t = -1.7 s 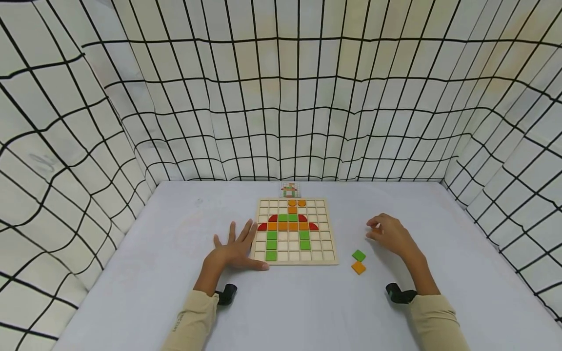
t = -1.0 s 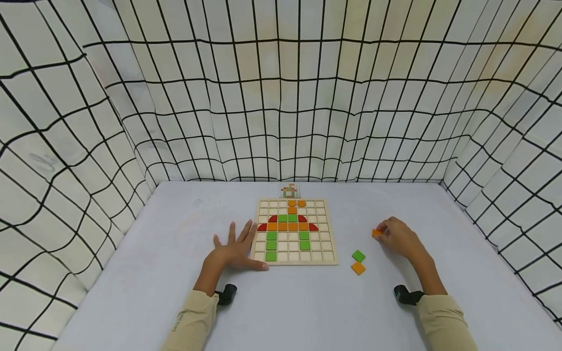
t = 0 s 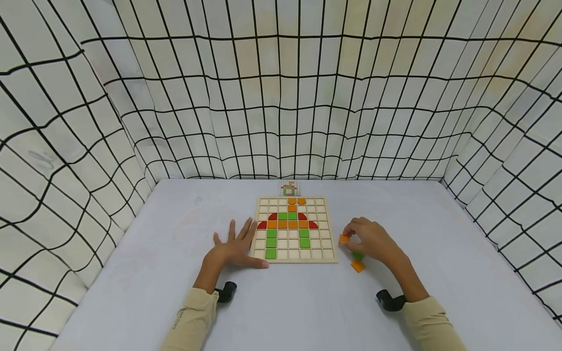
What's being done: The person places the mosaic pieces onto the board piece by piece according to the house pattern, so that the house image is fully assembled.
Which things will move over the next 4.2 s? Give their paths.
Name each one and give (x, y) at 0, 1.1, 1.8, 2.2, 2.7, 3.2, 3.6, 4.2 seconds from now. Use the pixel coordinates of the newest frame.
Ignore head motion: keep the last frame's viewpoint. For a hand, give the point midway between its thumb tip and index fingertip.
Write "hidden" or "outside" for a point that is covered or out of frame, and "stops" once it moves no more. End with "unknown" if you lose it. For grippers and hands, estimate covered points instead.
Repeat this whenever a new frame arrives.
orange square tile: (343, 239) (287, 253) stops
right hand: (333, 241) (277, 253) (272, 254) (271, 254) (275, 250) (306, 243) (334, 249) (347, 266)

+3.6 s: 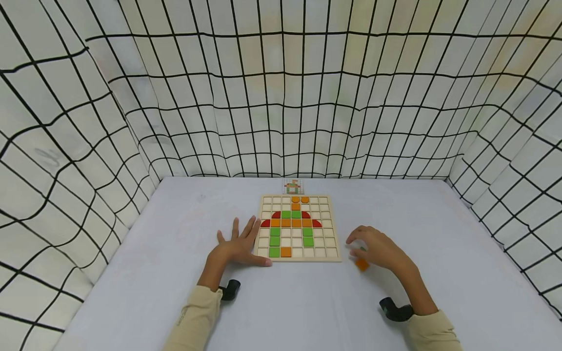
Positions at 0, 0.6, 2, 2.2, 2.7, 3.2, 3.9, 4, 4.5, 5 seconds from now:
orange square tile: (362, 264) (363, 265) (337, 257) (328, 255) (309, 251) (299, 252) stops
right hand: (337, 248) (351, 265) (326, 257) (318, 256) (297, 252) (288, 253) (287, 254) (286, 254) (289, 251) (303, 246)

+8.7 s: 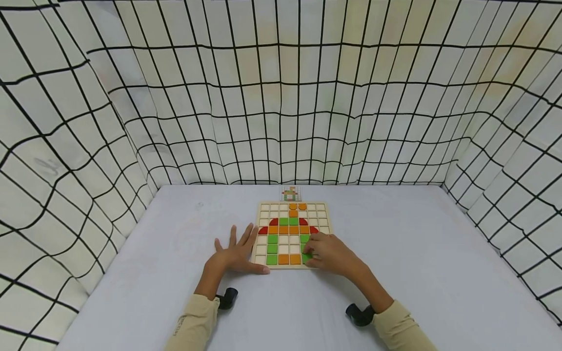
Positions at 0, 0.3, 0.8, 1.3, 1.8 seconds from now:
right hand: (294, 260) (293, 260) (293, 259) (298, 259) (308, 264)

